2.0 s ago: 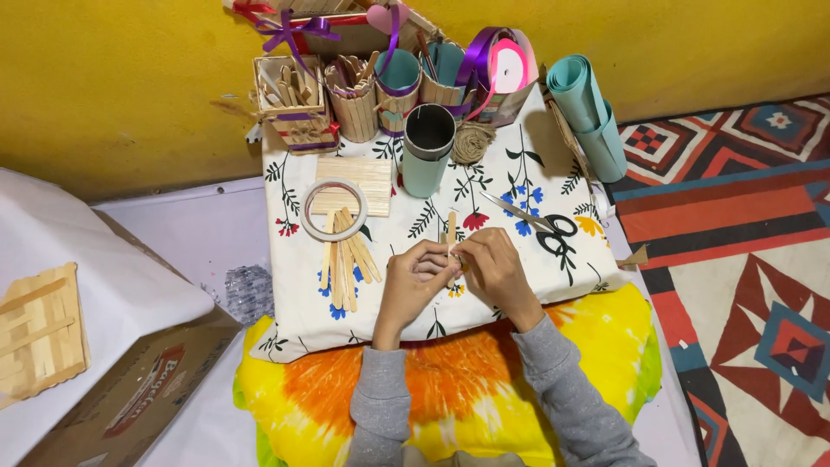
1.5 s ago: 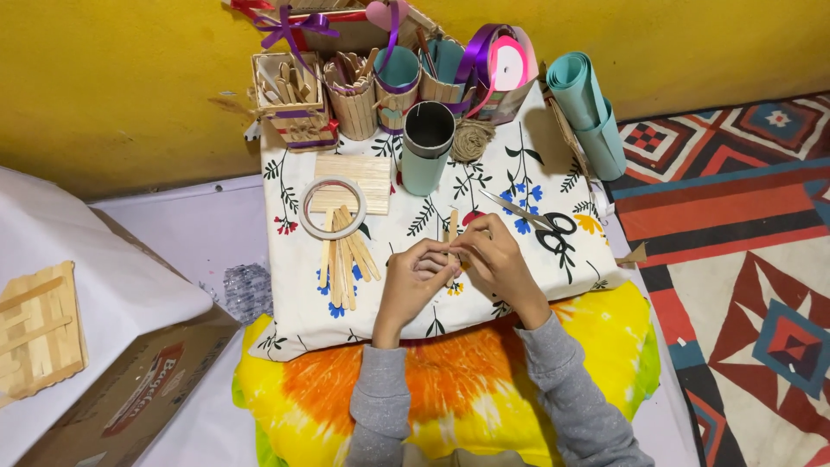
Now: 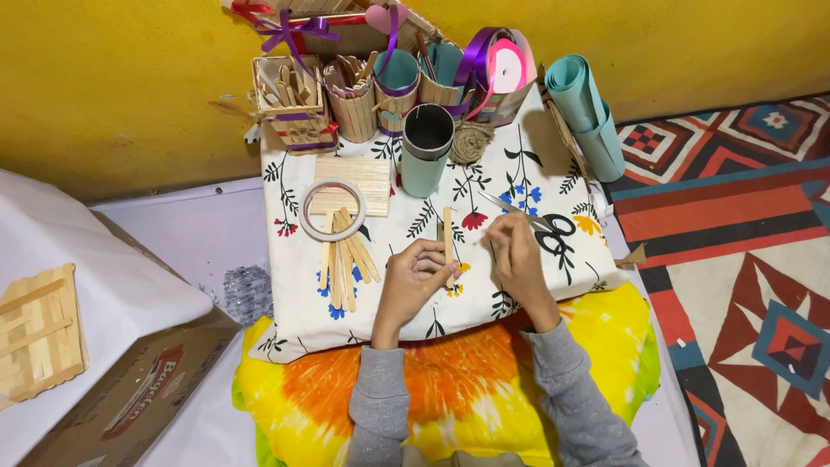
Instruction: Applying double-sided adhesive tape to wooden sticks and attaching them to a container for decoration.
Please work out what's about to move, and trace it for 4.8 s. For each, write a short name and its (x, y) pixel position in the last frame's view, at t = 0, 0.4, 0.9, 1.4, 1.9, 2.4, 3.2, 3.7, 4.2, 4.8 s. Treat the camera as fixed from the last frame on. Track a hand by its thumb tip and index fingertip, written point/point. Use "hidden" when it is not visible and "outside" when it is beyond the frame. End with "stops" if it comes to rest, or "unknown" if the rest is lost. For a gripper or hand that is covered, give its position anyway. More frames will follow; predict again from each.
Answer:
wooden craft stick: (449, 246) (450, 242) (461, 240) (458, 226) (452, 221) (459, 272) (483, 296) (477, 291) (459, 251) (438, 261)
teal paper-covered cylindrical container: (425, 152) (425, 152) (425, 152) (425, 152) (423, 159) (440, 194) (447, 242) (442, 256) (439, 255) (432, 255)
left hand: (455, 270)/(446, 249) (453, 262)/(448, 242) (448, 258)/(458, 238) (401, 205)/(394, 168) (424, 193)/(402, 154) (439, 225)/(414, 187) (455, 252)/(422, 226) (450, 270)/(452, 256) (466, 307)/(446, 279) (456, 308)/(433, 311)
right hand: (497, 228)/(491, 233) (540, 189)/(535, 187) (466, 231)/(461, 220) (465, 186)/(461, 195) (457, 190)/(454, 198) (461, 244)/(457, 248) (485, 267)/(480, 273) (478, 263)/(473, 270) (459, 220)/(461, 198) (438, 231)/(442, 216)

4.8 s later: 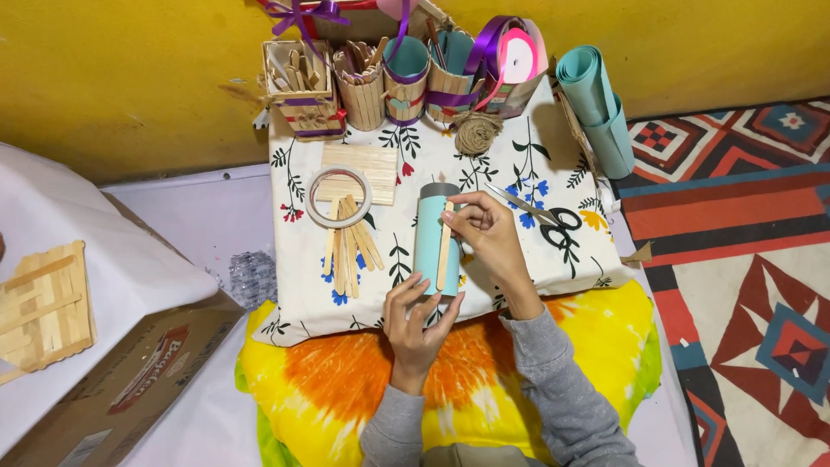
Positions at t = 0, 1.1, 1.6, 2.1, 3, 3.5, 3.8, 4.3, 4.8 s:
teal paper-covered cylindrical container: (437, 240) (437, 240) (436, 239) (435, 239) (437, 238) (437, 236) (437, 237) (441, 235) (456, 231)
left hand: (460, 294)/(437, 296) (459, 290)/(435, 286) (457, 290)/(438, 285) (459, 290)/(439, 286) (460, 291)/(442, 286) (460, 290)/(443, 285) (460, 288)/(440, 283) (453, 253)/(412, 243) (477, 282)/(414, 240)
right hand: (444, 216)/(449, 201) (443, 218)/(447, 204) (441, 221)/(445, 205) (443, 216)/(445, 202) (448, 215)/(453, 201) (448, 215)/(455, 199) (444, 215)/(459, 198) (441, 208)/(468, 197) (447, 242)/(449, 220)

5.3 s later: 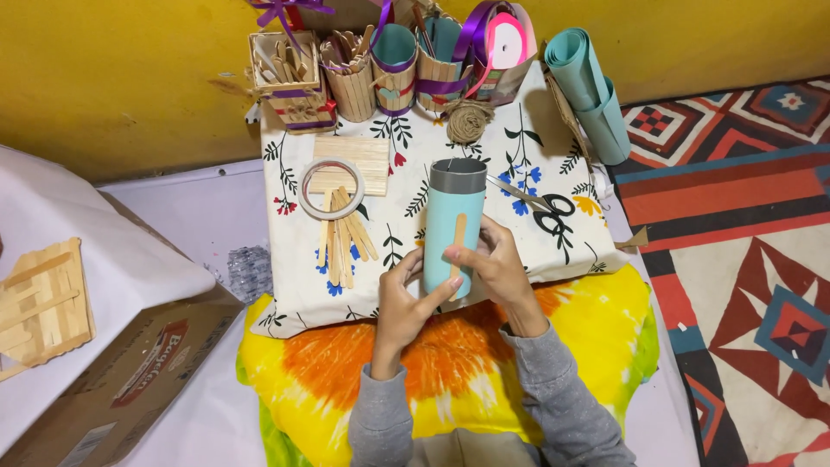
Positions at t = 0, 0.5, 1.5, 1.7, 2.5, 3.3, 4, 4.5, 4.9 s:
wooden craft stick: (458, 248) (457, 263) (462, 251) (459, 245) (444, 200) (447, 197) (432, 176) stops
teal paper-covered cylindrical container: (454, 230) (456, 235) (454, 234) (454, 219) (448, 169) (448, 165) (430, 144) stops
left hand: (461, 283)/(442, 248) (464, 279)/(444, 246) (470, 293)/(448, 288) (467, 286)/(439, 256) (428, 262)/(420, 244) (431, 265)/(426, 250) (429, 267)/(427, 254) (356, 266)/(356, 260) (321, 266)/(309, 257)
right hand: (444, 253)/(449, 226) (447, 246)/(452, 228) (448, 272)/(450, 234) (447, 261)/(454, 205) (434, 218)/(438, 160) (430, 213)/(445, 153) (431, 210)/(442, 152) (428, 199)/(445, 131) (418, 186)/(444, 121)

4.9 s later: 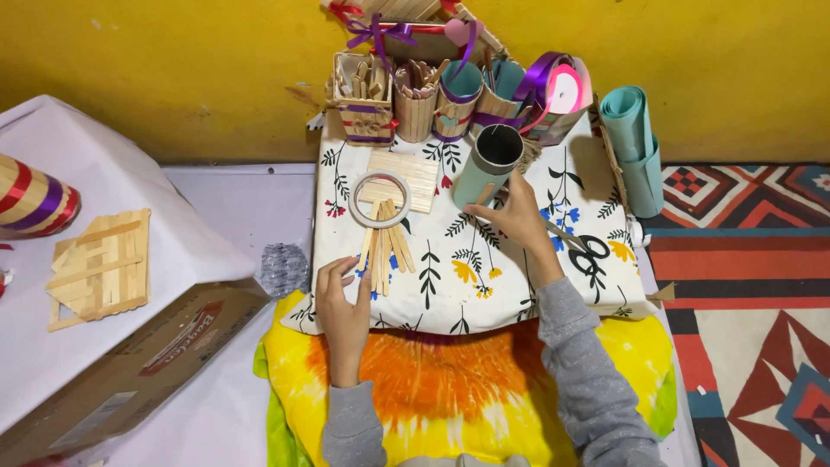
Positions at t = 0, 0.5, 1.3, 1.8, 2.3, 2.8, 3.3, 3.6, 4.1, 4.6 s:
wooden craft stick: hidden (362, 251) (359, 244) (353, 262) (467, 259) (493, 263) (493, 258) stops
roll of white double-sided tape: (380, 200) (380, 200) (380, 200) (380, 200) (380, 200) (380, 200) (380, 200) (383, 187) (434, 247) (453, 289)
left hand: (368, 270)/(357, 259) (362, 262)/(350, 255) (361, 266)/(351, 266) (333, 279)/(332, 279) (444, 276)/(439, 273) (497, 300)/(484, 277) (494, 290)/(474, 270) (410, 217)/(399, 197) (438, 275)/(434, 261) (464, 280)/(453, 254)
right hand: (466, 208)/(499, 151) (404, 252)/(402, 241) (381, 236)/(370, 214) (372, 252)/(365, 247) (495, 246)/(499, 229) (487, 248)/(487, 232) (486, 242)/(487, 232) (493, 241)/(490, 232) (473, 247)/(477, 217) (457, 265)/(449, 254)

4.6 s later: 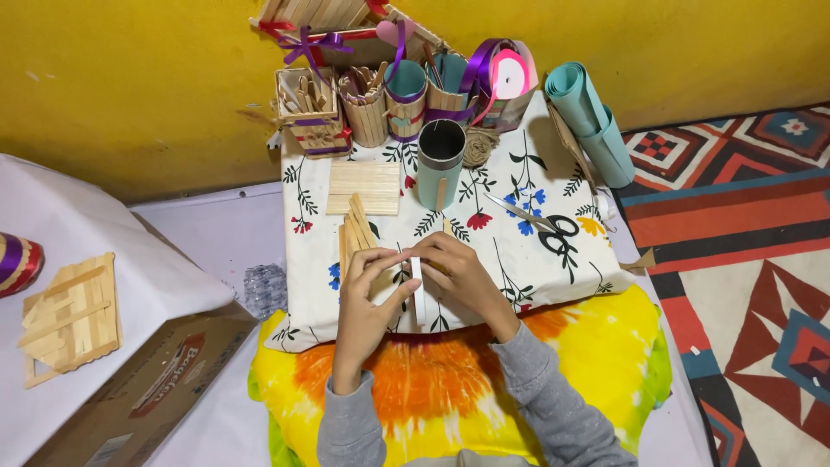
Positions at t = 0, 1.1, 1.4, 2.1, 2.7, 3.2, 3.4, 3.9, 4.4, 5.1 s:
roll of white double-sided tape: (416, 288) (413, 286) (414, 283) (415, 282) (418, 285) (424, 278) (408, 270) (336, 235) stops
black-handled scissors: (539, 223) (537, 220) (534, 233) (480, 268) (479, 261) (489, 242) (521, 235) (524, 234) (521, 235) (485, 210)
small strip of double-sided tape: hidden hidden hidden hidden hidden hidden hidden hidden (385, 244) (467, 255)
left hand: (421, 277)/(409, 253) (432, 318)/(412, 251) (430, 309)/(411, 249) (427, 309)/(418, 250) (429, 311)/(423, 251) (439, 309)/(413, 228) (429, 295)/(388, 217) (351, 258)/(328, 185) (345, 257)/(393, 240) (420, 285)/(471, 253)
right hand: (418, 263)/(408, 254) (553, 239)/(560, 229) (550, 256)/(561, 248) (503, 288)/(506, 263) (502, 278)/(505, 259) (509, 261)/(513, 233) (530, 257)/(543, 233) (536, 261)/(549, 238) (532, 257)/(536, 239) (472, 259)/(468, 262)

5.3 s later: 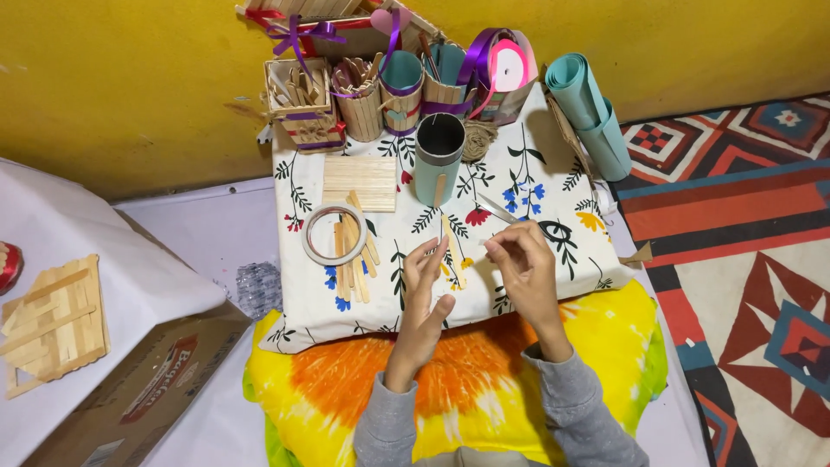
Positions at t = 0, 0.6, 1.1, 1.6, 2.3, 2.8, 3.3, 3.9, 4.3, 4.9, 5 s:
wooden craft stick: (454, 252) (454, 252) (454, 252) (454, 252) (454, 252) (454, 252) (454, 252) (454, 252) (442, 246) (472, 222) (473, 214)
small strip of double-sided tape: (484, 243) (451, 254) (452, 262) (451, 263) (450, 264) hidden hidden hidden hidden hidden hidden
left hand: (455, 290)/(448, 235) (470, 278)/(450, 265) (463, 282)/(456, 273) (461, 283)/(455, 273) (462, 283)/(455, 273) (464, 284)/(456, 274) (461, 288)/(453, 274) (456, 291)/(455, 277) (462, 291)/(455, 277) (450, 251)/(461, 255) (443, 238)/(457, 246)
right hand: (488, 241)/(487, 244) (455, 239)/(453, 244) (456, 248)/(456, 254) (462, 244)/(452, 253) (458, 251)/(450, 254) (450, 255)/(453, 249) (444, 253)/(454, 225) (448, 262)/(434, 220) (445, 256)/(437, 216) (474, 211)/(497, 193) (461, 217)/(503, 188)

